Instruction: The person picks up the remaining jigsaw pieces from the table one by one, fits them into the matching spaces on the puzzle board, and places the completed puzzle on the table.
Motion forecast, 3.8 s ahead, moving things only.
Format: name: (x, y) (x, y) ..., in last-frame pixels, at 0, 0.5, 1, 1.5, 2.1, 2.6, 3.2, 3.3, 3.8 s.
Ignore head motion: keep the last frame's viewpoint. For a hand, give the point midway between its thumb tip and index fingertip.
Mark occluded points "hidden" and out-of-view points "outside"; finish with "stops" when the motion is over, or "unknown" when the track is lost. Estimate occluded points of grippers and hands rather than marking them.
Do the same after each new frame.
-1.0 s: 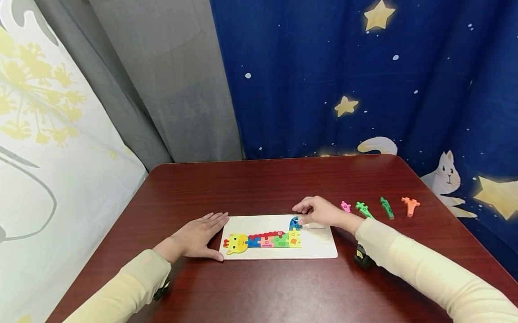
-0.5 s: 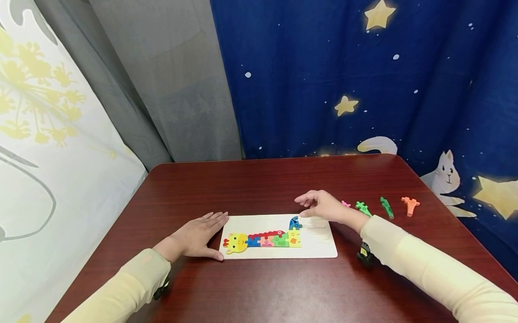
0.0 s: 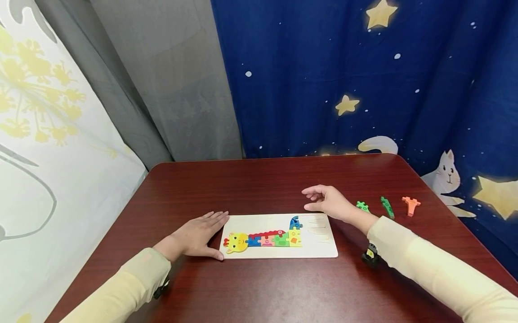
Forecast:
right hand: (300, 201) (309, 196) (321, 193) (331, 193) (343, 199) (348, 209) (349, 217) stops

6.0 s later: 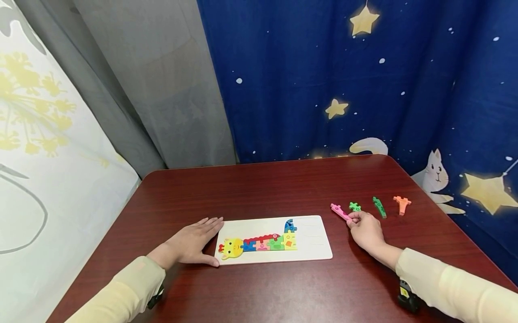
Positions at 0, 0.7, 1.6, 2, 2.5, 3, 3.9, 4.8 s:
pink jigsaw piece: (340, 212) (336, 209) (323, 211) (318, 216) (312, 225) (308, 233) (308, 243) (308, 245)
right hand: (345, 220) (341, 216) (331, 218) (326, 222) (319, 229) (317, 236) (315, 245) (315, 247)

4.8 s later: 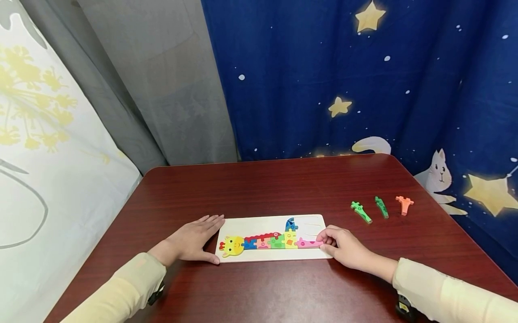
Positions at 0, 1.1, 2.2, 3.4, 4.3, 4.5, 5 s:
right hand: (316, 247) (316, 248) (314, 246) (324, 223) (347, 207) (352, 206) (364, 205)

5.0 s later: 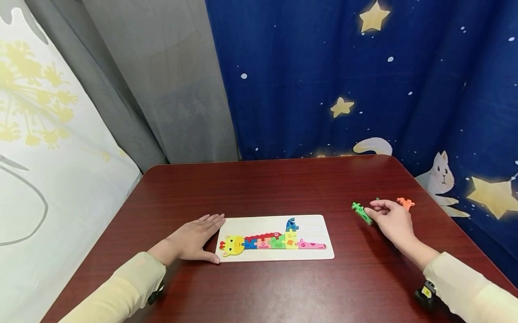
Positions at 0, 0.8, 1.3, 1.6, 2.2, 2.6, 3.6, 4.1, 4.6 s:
right hand: (366, 206) (367, 218) stops

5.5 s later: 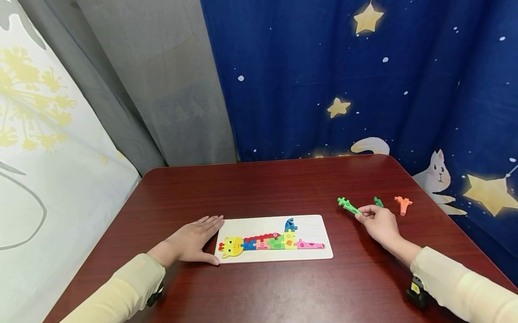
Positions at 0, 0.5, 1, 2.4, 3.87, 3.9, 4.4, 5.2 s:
light green jigsaw piece: (348, 206) (343, 206) (336, 208) (317, 216) (307, 229) (307, 229) (306, 232) (306, 235)
right hand: (354, 214) (349, 213) (343, 214) (324, 220) (313, 232) (313, 233) (312, 235) (312, 237)

